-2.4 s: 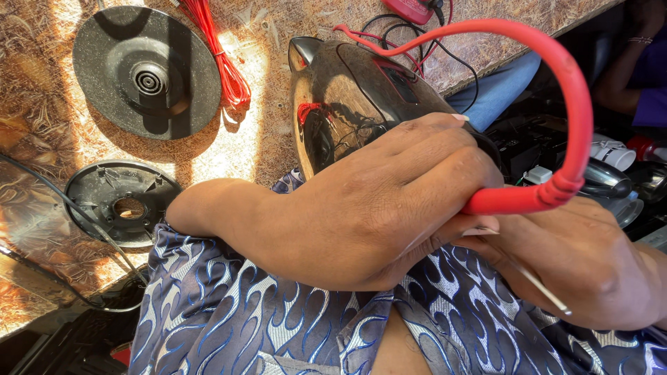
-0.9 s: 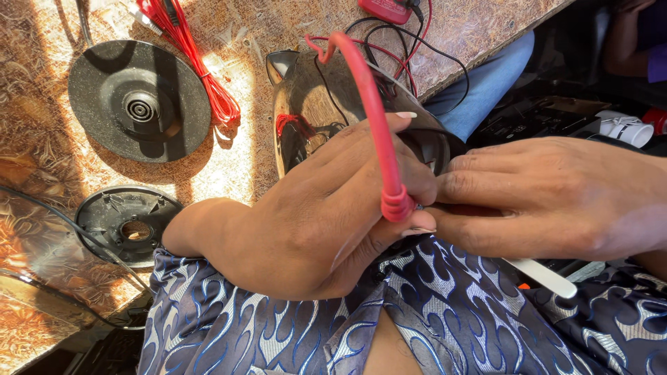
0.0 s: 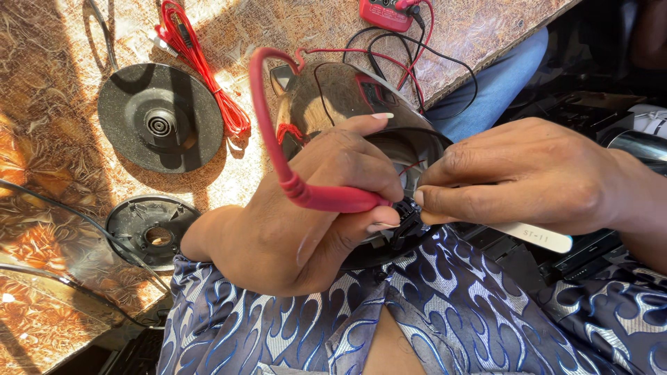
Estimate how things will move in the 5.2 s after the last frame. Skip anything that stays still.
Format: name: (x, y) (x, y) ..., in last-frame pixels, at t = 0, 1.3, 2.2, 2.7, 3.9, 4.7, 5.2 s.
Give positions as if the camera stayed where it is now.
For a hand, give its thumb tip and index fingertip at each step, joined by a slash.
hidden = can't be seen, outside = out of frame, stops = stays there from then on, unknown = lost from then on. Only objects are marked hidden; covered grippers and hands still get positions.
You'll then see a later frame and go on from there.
shiny steel electric kettle: (365, 141) (357, 129) (356, 133) (355, 135) (351, 131) stops
red multimeter probe: (346, 200) (301, 191) (317, 195) (314, 197) (297, 195) (292, 191) (284, 192)
metal tweezers: (495, 224) (483, 223) (462, 217) (452, 207) (469, 210) (462, 217) (459, 221)
left hand: (378, 221)/(388, 201) (351, 209)/(355, 193) (361, 215)/(375, 193) (358, 217)/(372, 197) (345, 213)/(354, 194) (344, 209)/(353, 191) (338, 209)/(344, 195)
right hand: (441, 219)/(426, 195) (432, 210)/(411, 196) (414, 218)/(401, 204) (406, 215)/(397, 197) (420, 212)/(394, 190) (404, 214)/(396, 195) (414, 217)/(393, 193)

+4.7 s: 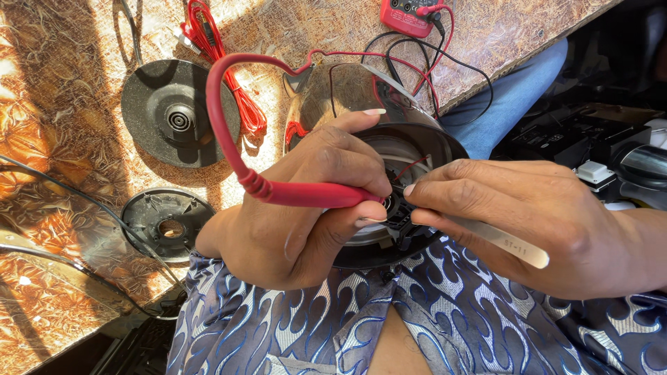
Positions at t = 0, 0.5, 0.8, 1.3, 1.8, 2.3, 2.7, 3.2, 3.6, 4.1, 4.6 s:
shiny steel electric kettle: (375, 142) (373, 140) (373, 139) (371, 142) (368, 143) (368, 143) (352, 144) (333, 154) (325, 157) (327, 157) (332, 156)
red multimeter probe: (318, 195) (310, 195) (320, 192) (321, 188) (313, 187) (310, 190) (308, 196) (322, 208) stops
metal tweezers: (479, 228) (477, 232) (474, 230) (464, 232) (467, 225) (472, 234) (472, 251) (477, 259) (480, 256) (478, 237) (462, 231)
left hand: (368, 215)/(376, 198) (361, 215)/(367, 201) (366, 210)/(370, 191) (364, 209)/(376, 184) (358, 205)/(370, 186) (359, 208)/(366, 186) (349, 213)/(353, 194) (347, 227)/(366, 204) (340, 232)/(354, 213) (343, 233)/(359, 209) (346, 229)/(364, 203)
right hand: (421, 222)/(415, 203) (431, 225)/(412, 201) (417, 222)/(414, 199) (410, 225)/(409, 198) (416, 219)/(410, 200) (435, 223)/(408, 202) (457, 231)/(404, 214) (455, 242)/(407, 229) (456, 238)/(405, 234) (422, 238)/(404, 209) (407, 233)/(394, 202)

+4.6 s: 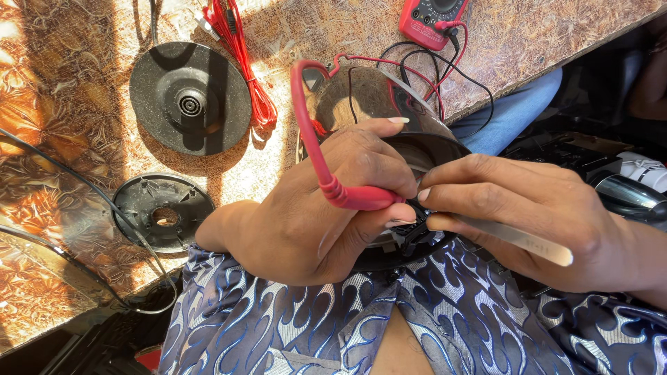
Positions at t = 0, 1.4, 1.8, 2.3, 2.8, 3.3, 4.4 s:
shiny steel electric kettle: (386, 144) (397, 131) (396, 127) (387, 129) (391, 129) (400, 129) (403, 129)
red multimeter probe: (367, 198) (425, 200) (446, 208) (448, 214) (447, 214) (444, 213) (434, 218)
metal tweezers: (495, 229) (529, 290) (526, 293) (502, 308) (519, 273) (531, 255) (531, 251)
left hand: (397, 216)/(411, 193) (441, 219)/(445, 193) (457, 213)/(462, 195) (447, 218)/(466, 205) (452, 218)/(455, 207) (460, 220)/(465, 197) (453, 223)/(459, 193)
right hand: (439, 229)/(427, 198) (478, 277)/(460, 234) (476, 271)/(458, 230) (455, 267)/(454, 244) (473, 253)/(456, 213) (480, 247)/(462, 217) (498, 233)/(455, 219)

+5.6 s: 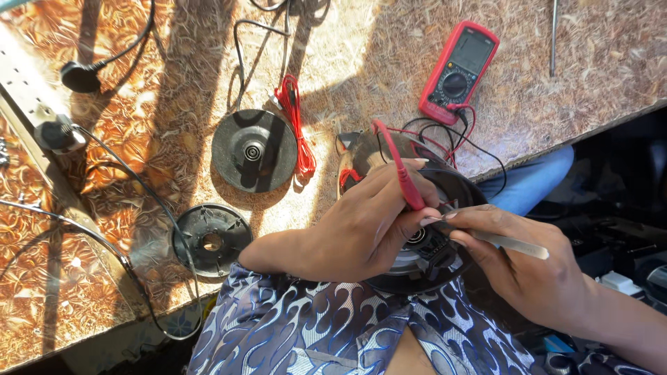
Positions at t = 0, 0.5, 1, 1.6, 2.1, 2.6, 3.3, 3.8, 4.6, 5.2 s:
shiny steel electric kettle: (411, 198) (425, 217) (428, 227) (427, 228) (429, 226) (432, 229) (422, 190) (414, 176) (405, 175) (402, 173)
red multimeter probe: (412, 194) (411, 194) (404, 196) (400, 196) (396, 191) (400, 192) (391, 201) (403, 223) (401, 227) (404, 228)
metal tweezers: (490, 237) (487, 241) (485, 252) (489, 252) (493, 254) (493, 254) (494, 258) (498, 270) (491, 277) (500, 259)
left hand: (427, 216)/(430, 205) (430, 218)/(434, 203) (427, 220)/(428, 210) (423, 217)/(424, 207) (420, 211)/(424, 202) (425, 216)/(428, 205) (416, 217)/(422, 208) (426, 228)/(432, 218) stops
right hand: (460, 244)/(452, 217) (454, 245)/(450, 226) (456, 250)/(443, 235) (459, 250)/(440, 228) (464, 246)/(442, 230) (463, 249)/(443, 233) (467, 248)/(442, 230) (464, 257)/(445, 239) (469, 259)/(441, 245) (459, 247)/(445, 229)

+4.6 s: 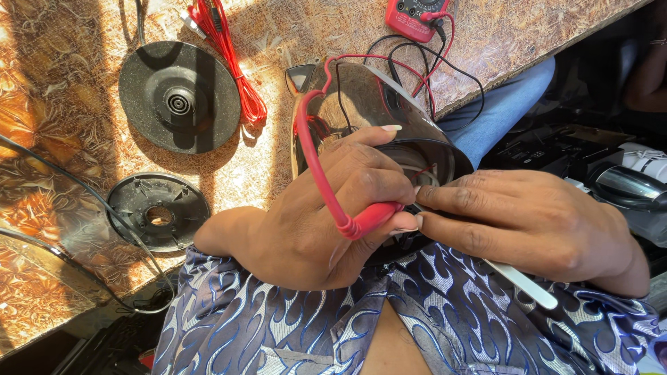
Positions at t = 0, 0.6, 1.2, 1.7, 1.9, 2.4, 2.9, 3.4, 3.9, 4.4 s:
shiny steel electric kettle: (377, 141) (373, 137) (370, 138) (367, 136) (365, 133) (366, 131) (371, 130) (374, 131) stops
red multimeter probe: (375, 218) (380, 218) (376, 220) (372, 224) (374, 231) (367, 234) (364, 233) (369, 231) (366, 231) (359, 236)
metal tweezers: (488, 261) (498, 235) (491, 235) (480, 258) (476, 264) (480, 273) (483, 275) (498, 268) (481, 253) (470, 260)
right hand: (461, 239)/(425, 221) (447, 221)/(429, 198) (433, 225)/(427, 200) (427, 236)/(424, 212) (427, 239)/(422, 214) (445, 236)/(422, 222) (448, 254)/(422, 228) (442, 239)/(431, 230) (452, 233)/(423, 216) (431, 250)/(417, 225)

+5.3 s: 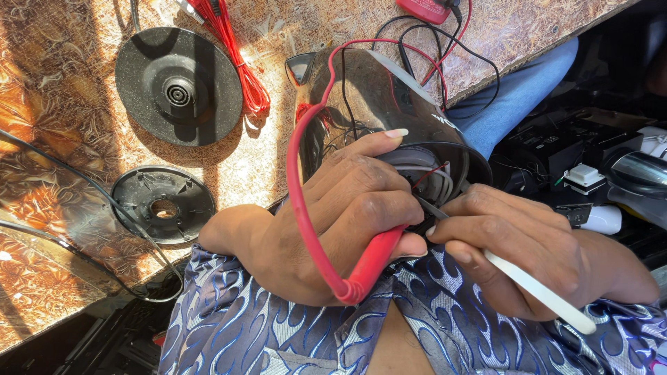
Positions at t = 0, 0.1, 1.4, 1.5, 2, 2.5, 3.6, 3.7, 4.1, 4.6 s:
shiny steel electric kettle: (388, 133) (387, 134) (392, 119) (394, 117) (394, 116) (388, 122) (366, 138) (368, 140) (375, 140) (353, 138)
red multimeter probe: (376, 258) (380, 258) (365, 255) (367, 253) (351, 251) (346, 252) (376, 252) (378, 254) (382, 250) (401, 229)
metal tweezers: (502, 265) (502, 265) (539, 227) (539, 224) (533, 221) (531, 223) (477, 301) (468, 304) (492, 266) (528, 299)
left hand: (417, 254)/(414, 216) (420, 251)/(417, 217) (417, 235)/(416, 207) (422, 235)/(418, 204) (406, 229)/(408, 206) (400, 237)/(402, 207) (405, 245)/(411, 213) (407, 247)/(411, 216) (416, 247)/(421, 215) (403, 243)/(421, 202)
right hand: (461, 255)/(439, 235) (459, 254)/(438, 232) (458, 238)/(442, 195) (466, 233)/(442, 192) (473, 215)/(436, 184) (465, 218)/(434, 192) (420, 257)/(419, 221) (411, 255)/(412, 220) (438, 250)/(412, 215) (447, 278)/(457, 242)

